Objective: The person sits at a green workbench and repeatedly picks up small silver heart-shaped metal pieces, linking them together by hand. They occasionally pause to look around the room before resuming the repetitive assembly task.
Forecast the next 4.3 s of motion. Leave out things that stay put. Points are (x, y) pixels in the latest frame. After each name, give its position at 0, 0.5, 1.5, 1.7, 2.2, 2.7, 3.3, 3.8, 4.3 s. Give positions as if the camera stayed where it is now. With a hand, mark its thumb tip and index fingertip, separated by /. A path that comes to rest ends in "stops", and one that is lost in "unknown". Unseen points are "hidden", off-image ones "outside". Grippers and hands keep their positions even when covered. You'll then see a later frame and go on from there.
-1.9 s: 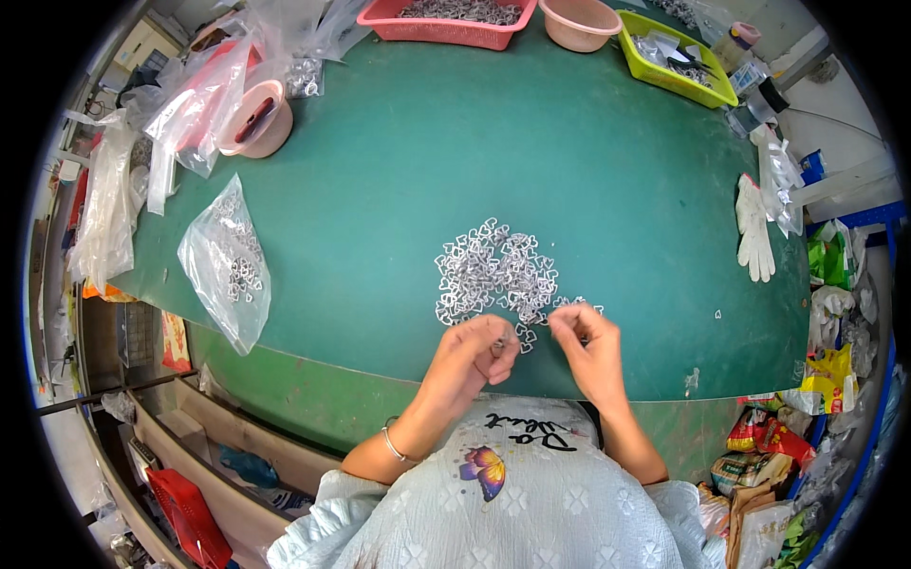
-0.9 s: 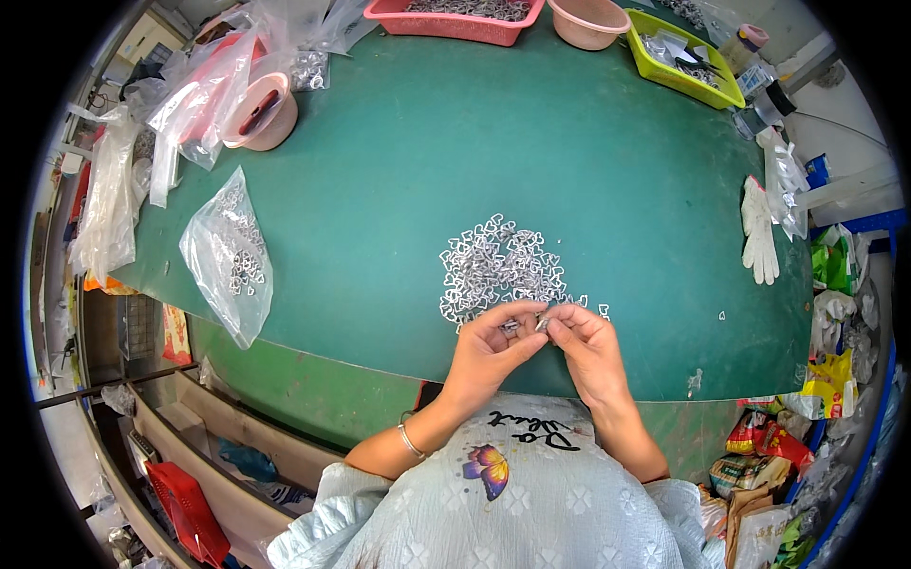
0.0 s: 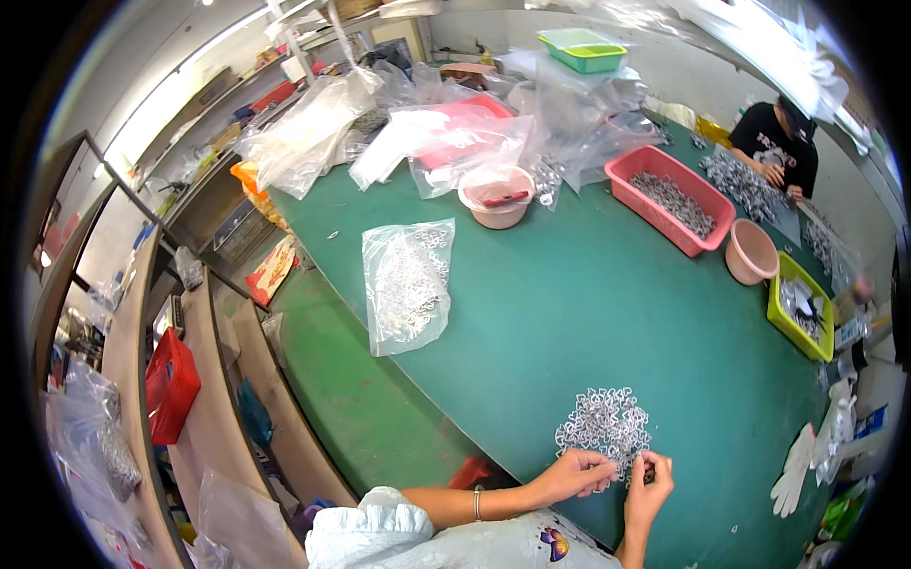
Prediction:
silver heart-shaped piece: hidden hidden hidden hidden (634, 467) (623, 477) stops
left hand: (612, 468)/(616, 477) (622, 468)/(631, 458) (612, 457)/(623, 458) (612, 457)/(622, 457) (614, 466)/(622, 461) (617, 483)/(632, 471) (614, 474)/(625, 466) (614, 466)/(625, 478) (620, 485)/(625, 476)
right hand: (641, 461)/(642, 458) (632, 472)/(629, 456) (620, 471)/(627, 464) (624, 472)/(628, 467) (640, 472)/(644, 457) (631, 483)/(632, 472) (628, 487)/(629, 473) (639, 489)/(633, 476) (640, 484)/(629, 480)

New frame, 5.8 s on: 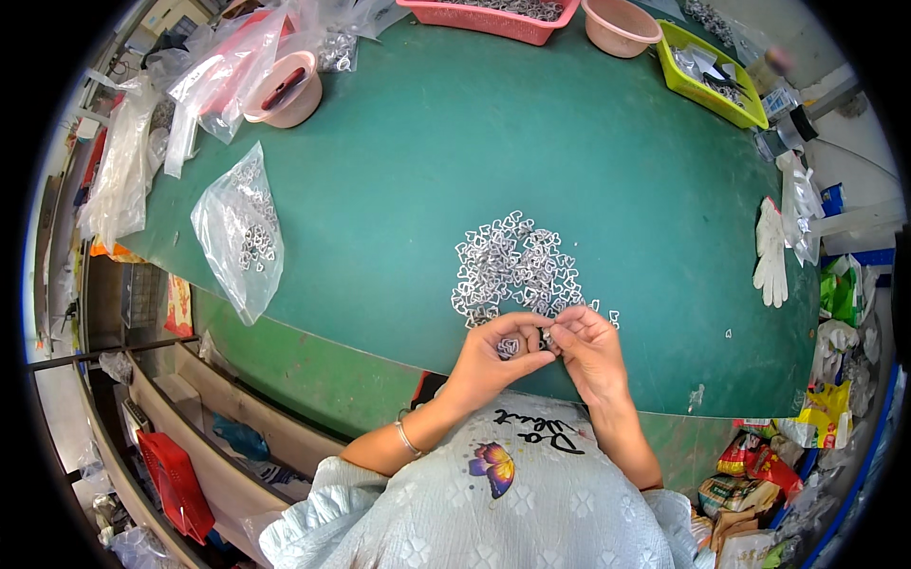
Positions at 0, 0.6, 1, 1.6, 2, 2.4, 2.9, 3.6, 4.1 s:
bunch of silver heart-shaped pieces: (508, 347) (499, 351) (498, 344) (501, 346) (502, 351) (509, 331) (519, 327) (520, 353) (522, 374)
silver heart-shaped piece: hidden hidden hidden hidden (556, 284) (544, 323) hidden hidden hidden
left hand: (547, 353)/(550, 327) (512, 323)/(510, 346) (511, 318)/(522, 327) (510, 319)/(527, 314) (515, 324)/(530, 319) (539, 327)/(554, 312) (545, 324)/(554, 318) (515, 347)/(533, 356) (547, 391)/(548, 367)
right hand: (555, 330)/(557, 319) (554, 290)/(559, 286) (557, 302)/(563, 300) (555, 296)/(560, 279) (559, 291)/(562, 280) (560, 321)/(546, 312) (557, 326)/(544, 323) (561, 348)/(555, 332) (561, 373)/(551, 365)

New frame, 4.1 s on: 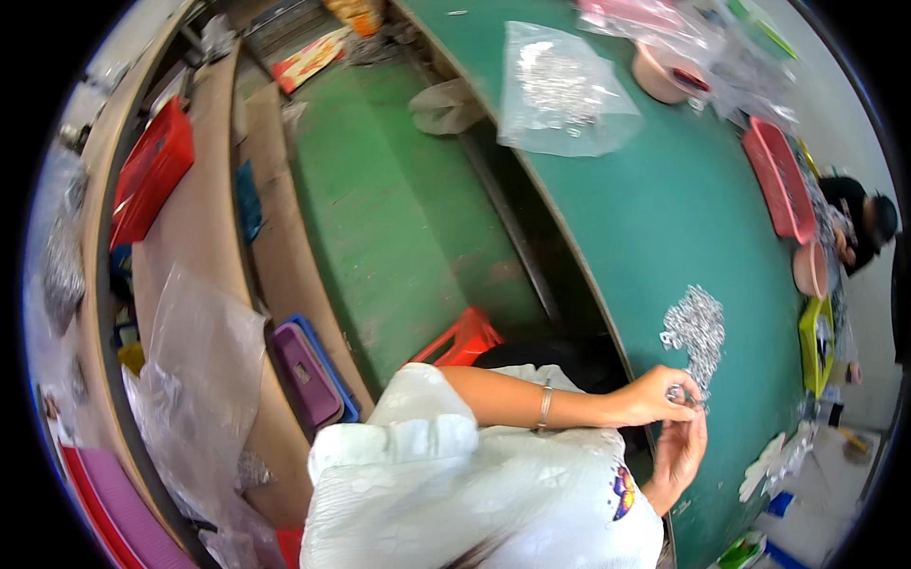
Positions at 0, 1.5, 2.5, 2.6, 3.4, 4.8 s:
bunch of silver heart-shaped pieces: (676, 394) (679, 367) (677, 368) (674, 367) (684, 376) (671, 372)
left hand: (692, 416)/(693, 402) (689, 388)/(698, 374) (687, 359)/(693, 365) (686, 358)/(691, 363) (701, 366)/(698, 377) (687, 365)/(686, 375)
right hand: (699, 412)/(692, 403) (710, 391)/(707, 380) (702, 378)/(709, 375) (704, 379)/(709, 376) (696, 371)/(703, 363) (691, 371)/(699, 370)

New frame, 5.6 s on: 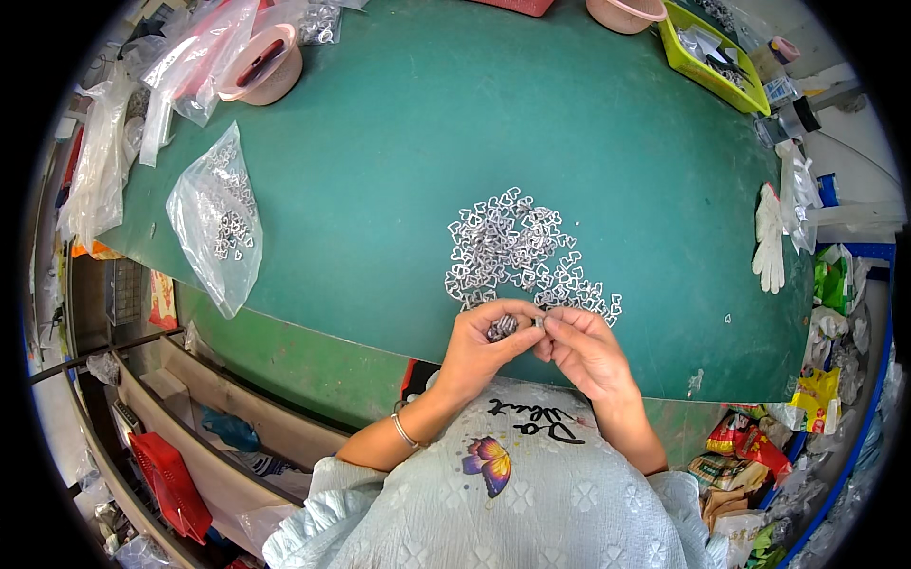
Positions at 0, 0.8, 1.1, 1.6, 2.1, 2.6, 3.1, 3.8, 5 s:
silver heart-shaped piece: hidden (559, 298) (543, 317) (538, 326) (543, 338) (535, 336) hidden hidden hidden
left hand: (538, 329)/(541, 313) (517, 315)/(528, 315) (525, 319)/(535, 316) (530, 332)/(534, 323) (537, 348)/(537, 334) (528, 329)/(540, 337) (515, 318)/(529, 316) (528, 326)/(533, 320) (540, 332)/(544, 307)
right hand: (552, 324)/(541, 323) (558, 308)/(560, 288) (549, 327)/(551, 297) (550, 331)/(553, 305) (544, 343)/(551, 324) (542, 335)/(541, 323) (551, 301)/(558, 288) (546, 325)/(548, 322) (552, 326)/(542, 312)

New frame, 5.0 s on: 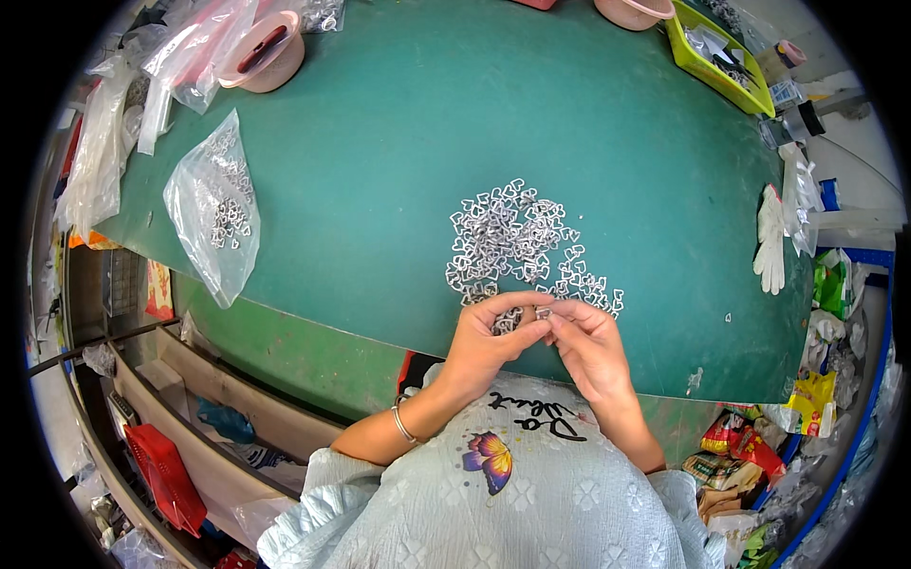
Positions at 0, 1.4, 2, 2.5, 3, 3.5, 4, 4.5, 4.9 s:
bunch of silver heart-shaped pieces: (507, 321) (500, 328) (490, 310) (499, 319) (507, 328) (516, 336) (544, 312) stops
left hand: (542, 326)/(546, 301) (521, 307)/(538, 304) (517, 303)/(517, 307) (518, 279)/(526, 289) (502, 265)/(519, 268) (529, 301)/(539, 302) (570, 318)/(572, 309) (575, 313)/(579, 311) (577, 312)/(580, 308)
right hand: (554, 320)/(544, 306) (575, 284)/(576, 275) (545, 316)/(541, 307) (553, 306)/(564, 292) (555, 304)/(558, 304) (591, 304)/(599, 299) (601, 310)/(601, 297) (586, 322)/(595, 308) (590, 323)/(597, 308)

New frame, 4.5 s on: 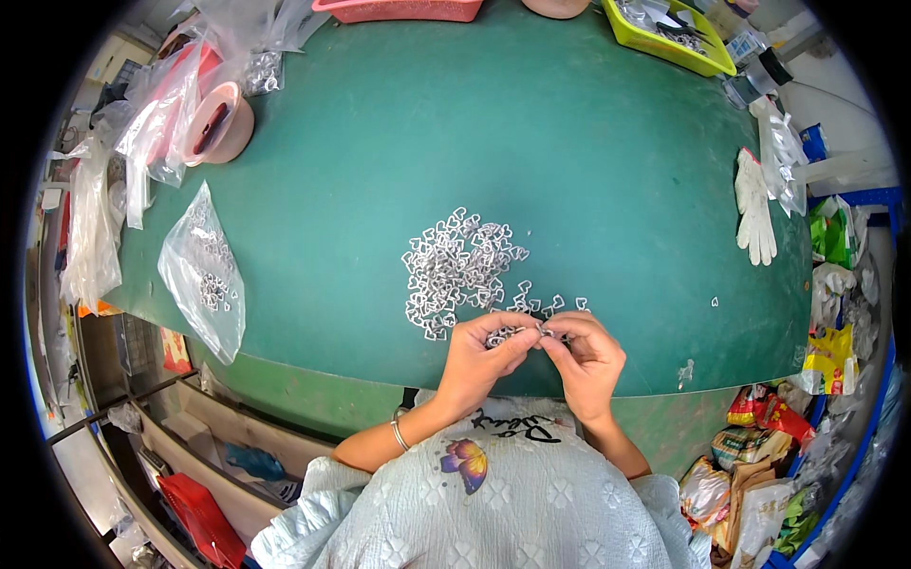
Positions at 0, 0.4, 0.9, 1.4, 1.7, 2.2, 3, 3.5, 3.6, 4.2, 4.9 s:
bunch of silver heart-shaped pieces: (503, 337) (499, 338) (498, 346) (494, 343) (501, 346) (503, 348) (494, 363) (481, 349) (480, 350) (489, 361) (500, 376)
silver heart-shaped piece: hidden hidden hidden hidden hidden hidden hidden hidden hidden (532, 347) (546, 381)
left hand: (529, 333)/(536, 329) (529, 333)/(535, 327) (522, 332)/(538, 326) (527, 336)/(535, 335) (528, 346)/(536, 335) (532, 347)/(536, 342) (500, 337)/(518, 347) (482, 317)/(493, 326) (482, 315)/(494, 324) (501, 338)/(506, 334) (533, 377)/(536, 379)

